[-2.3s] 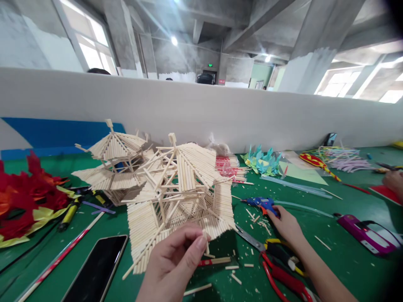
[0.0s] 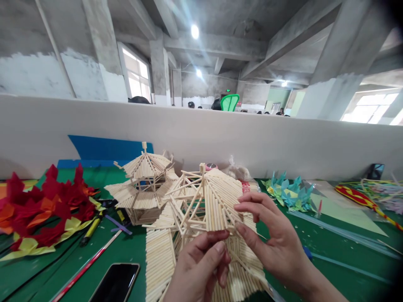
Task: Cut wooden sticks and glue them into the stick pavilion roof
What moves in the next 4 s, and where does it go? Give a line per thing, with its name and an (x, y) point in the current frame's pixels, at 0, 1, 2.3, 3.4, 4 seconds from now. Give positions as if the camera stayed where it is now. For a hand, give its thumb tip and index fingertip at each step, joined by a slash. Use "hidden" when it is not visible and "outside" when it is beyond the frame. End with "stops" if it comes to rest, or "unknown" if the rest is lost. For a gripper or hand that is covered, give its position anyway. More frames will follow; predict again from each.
short wooden stick: (237, 216) (226, 224) (232, 217) (225, 217) (226, 219)
left hand: (226, 243)/(228, 235) (226, 240)/(225, 238) (232, 230)/(230, 242) stops
right hand: (241, 229)/(235, 215) (238, 233)/(229, 225) (240, 220)/(231, 211) (236, 220)/(224, 213) (235, 220)/(224, 213)

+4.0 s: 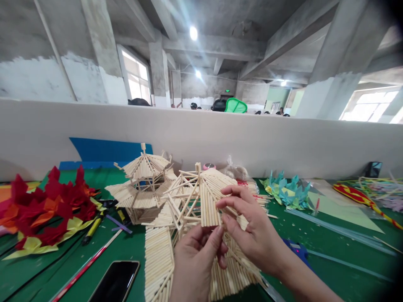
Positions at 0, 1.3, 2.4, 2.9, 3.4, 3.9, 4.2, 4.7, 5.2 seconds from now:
left hand: (224, 227)/(224, 234) (223, 225)/(224, 234) (228, 240)/(224, 238) (209, 291)/(210, 279) (204, 232)/(210, 221) (202, 228)/(210, 219) (204, 230)/(212, 217) (211, 234)/(221, 219) (199, 245)/(211, 229)
right hand: (228, 216)/(218, 210) (229, 219)/(218, 209) (233, 217)/(223, 209) (267, 273)/(268, 277) (224, 261)/(221, 223) (222, 257)/(219, 224) (223, 253)/(219, 225) (223, 251)/(218, 224) (239, 265)/(234, 242)

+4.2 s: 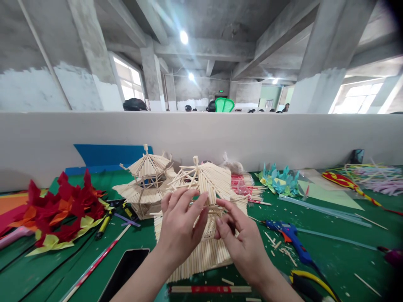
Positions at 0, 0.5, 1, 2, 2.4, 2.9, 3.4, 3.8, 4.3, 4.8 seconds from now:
left hand: (203, 207)/(208, 196) (209, 209)/(216, 198) (199, 215)/(208, 202) outside outside unknown
right hand: (218, 221)/(215, 203) (218, 219)/(214, 201) (231, 228)/(227, 213) outside outside unknown

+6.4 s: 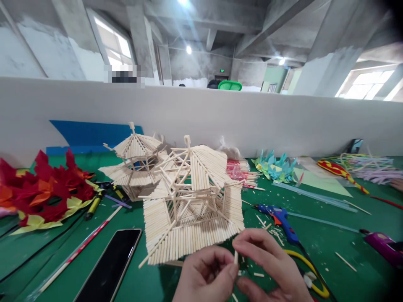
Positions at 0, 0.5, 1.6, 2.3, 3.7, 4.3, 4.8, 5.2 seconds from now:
short wooden stick: (236, 257) (216, 206) (209, 184) (257, 254) (240, 253) hidden hidden hidden
short wooden stick: (235, 297) (235, 297) (235, 297) (235, 297) (245, 272) (229, 232) (215, 199) (211, 189)
right hand: (240, 280)/(237, 247) (222, 220)/(214, 196) (213, 193)/(209, 174) (258, 264)/(255, 238) (252, 291)/(247, 250) (231, 250)/(228, 216) (220, 210)/(212, 187) (217, 196)/(207, 179)

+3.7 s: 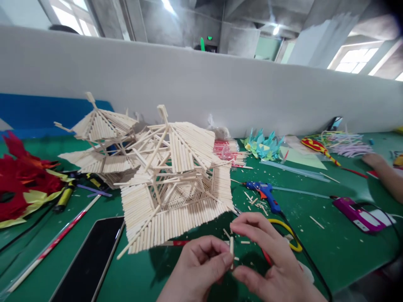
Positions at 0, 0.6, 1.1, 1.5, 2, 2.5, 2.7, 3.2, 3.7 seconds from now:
short wooden stick: (232, 250) (214, 216) (195, 181) (191, 169) (189, 167) (190, 170) (190, 171) (189, 170) (189, 167)
left hand: (235, 255)/(232, 262) (214, 216)/(208, 225) (197, 185)/(198, 191) (193, 178)/(199, 186) (190, 176)/(194, 183) (190, 177)/(197, 186) (192, 177)/(197, 183) (193, 174)/(199, 183) (194, 171)/(197, 180)
right hand: (238, 268)/(234, 230) (217, 233)/(213, 200) (205, 193)/(193, 168) (202, 179)/(189, 159) (197, 177)/(191, 155) (202, 177)/(192, 170) (203, 178)/(191, 169) (204, 176)/(190, 169) (206, 175)/(190, 169)

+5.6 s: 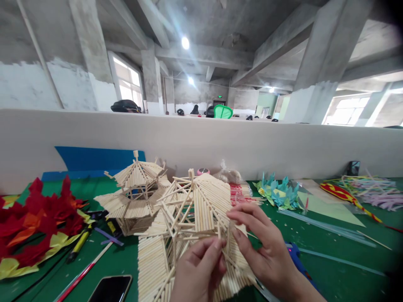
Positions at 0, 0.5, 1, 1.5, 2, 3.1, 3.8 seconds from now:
red and yellow scissors: (268, 294) (268, 294) (268, 294) (268, 294) (268, 294) outside outside
short wooden stick: (219, 231) outside outside outside hidden outside outside

